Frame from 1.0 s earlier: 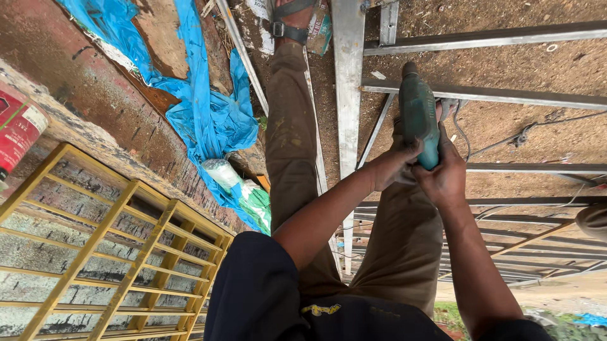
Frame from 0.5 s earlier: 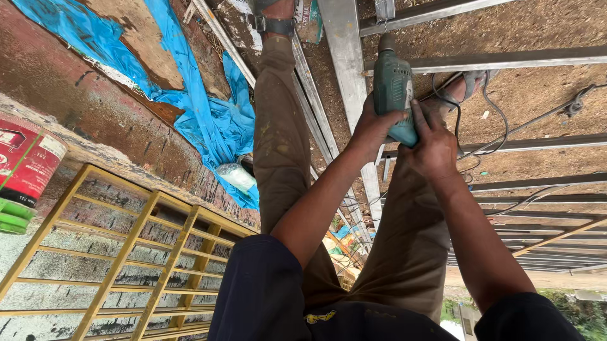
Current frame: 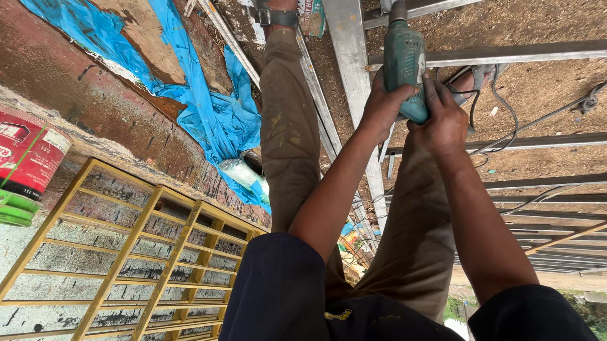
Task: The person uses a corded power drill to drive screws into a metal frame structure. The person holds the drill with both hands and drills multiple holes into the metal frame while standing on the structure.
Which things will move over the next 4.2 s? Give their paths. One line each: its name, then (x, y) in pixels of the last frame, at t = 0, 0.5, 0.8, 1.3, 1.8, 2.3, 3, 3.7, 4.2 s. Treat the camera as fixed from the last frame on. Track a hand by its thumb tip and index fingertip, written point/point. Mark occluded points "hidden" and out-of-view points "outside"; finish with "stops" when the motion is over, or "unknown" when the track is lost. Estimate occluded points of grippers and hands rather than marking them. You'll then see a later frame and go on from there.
teal corded power drill: (405, 62) (403, 59) (390, 73) (400, 60) (390, 71) (397, 61) (397, 57) (414, 39) (414, 29)
left hand: (415, 92)/(401, 67) (410, 88)/(398, 63) (407, 90)/(391, 79) (411, 81)/(399, 64) (407, 84)/(386, 73) (406, 82)/(392, 65) (405, 79)/(389, 63) (419, 77)/(391, 48) (420, 66)/(396, 38)
right hand: (412, 123)/(428, 76) (405, 120)/(425, 71) (402, 131)/(416, 80) (403, 119)/(423, 68) (395, 123)/(415, 76) (395, 119)/(421, 73) (396, 117)/(418, 70) (419, 116)/(440, 58) unknown

